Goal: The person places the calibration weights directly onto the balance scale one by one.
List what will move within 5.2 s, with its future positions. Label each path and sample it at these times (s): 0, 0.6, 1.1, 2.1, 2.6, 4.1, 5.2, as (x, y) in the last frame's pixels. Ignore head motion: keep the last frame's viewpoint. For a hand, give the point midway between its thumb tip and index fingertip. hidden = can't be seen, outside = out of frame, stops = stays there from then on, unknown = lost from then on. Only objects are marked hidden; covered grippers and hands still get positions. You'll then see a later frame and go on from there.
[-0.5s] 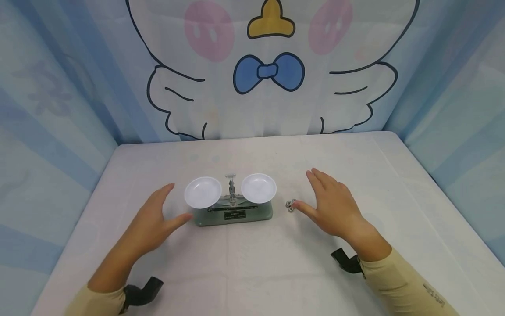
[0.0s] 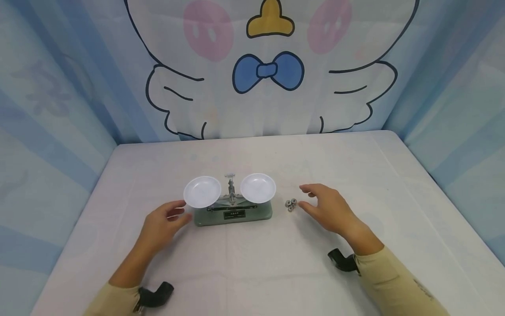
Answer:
medium silver calibration weight: (294, 202) (294, 202) (293, 200) (294, 199) (286, 185) (248, 185) (249, 185)
left hand: (190, 208) (199, 212) stops
right hand: (301, 195) (297, 198) (295, 198) (295, 199) (287, 183) (249, 184) (287, 189)

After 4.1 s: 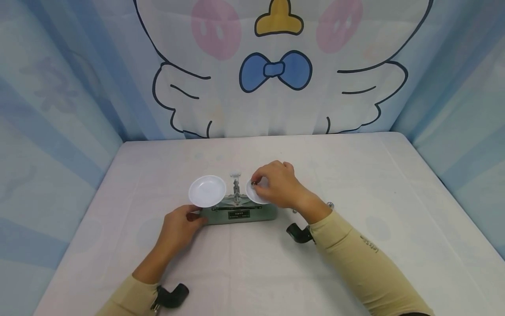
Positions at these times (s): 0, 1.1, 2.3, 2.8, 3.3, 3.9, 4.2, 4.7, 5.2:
medium silver calibration weight: (293, 205) (293, 205) (293, 201) (291, 191) (280, 186) (258, 191) stops
right hand: (254, 185) (293, 190) (292, 200) (292, 190) (281, 186) (260, 192) stops

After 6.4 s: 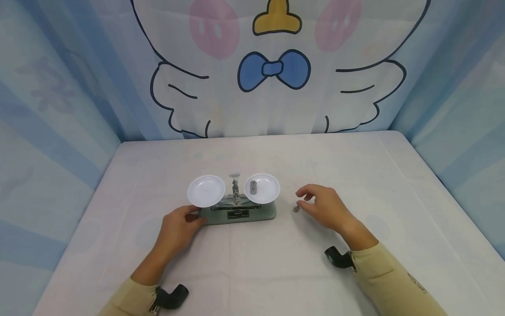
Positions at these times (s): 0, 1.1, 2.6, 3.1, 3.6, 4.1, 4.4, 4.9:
small silver calibration weight: (297, 207) (297, 206) (273, 181) (262, 184) (258, 185) stops
right hand: (298, 198) (300, 204) (275, 181) (264, 183) (260, 184) (269, 181) (285, 181) (295, 203)

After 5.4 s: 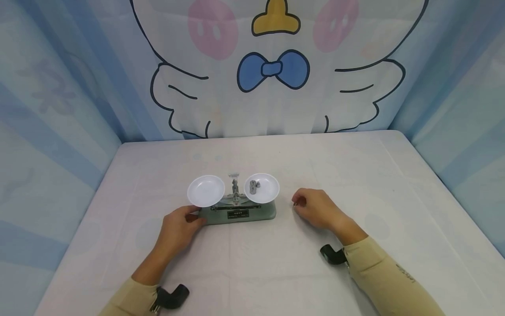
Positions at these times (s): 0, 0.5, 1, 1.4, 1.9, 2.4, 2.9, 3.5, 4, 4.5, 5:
tiny silver calibration weight: (294, 205) (293, 196) (282, 187) (267, 186) (260, 187) (259, 188) (259, 188) (263, 188) stops
right hand: (296, 204) (294, 195) (283, 187) (269, 187) (262, 189) (261, 188) (265, 187) (296, 188) (322, 196) (328, 201) (328, 202)

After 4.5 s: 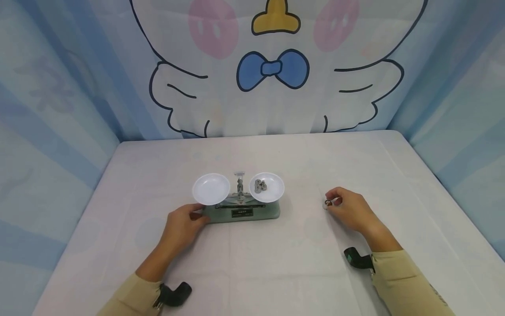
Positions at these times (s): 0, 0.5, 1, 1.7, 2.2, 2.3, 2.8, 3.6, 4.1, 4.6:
large silver calibration weight: (327, 204) (326, 203) (315, 191) (254, 177) (218, 182) (214, 182) stops
right hand: (327, 201) (327, 201) (317, 190) (256, 175) (218, 182) (214, 181) stops

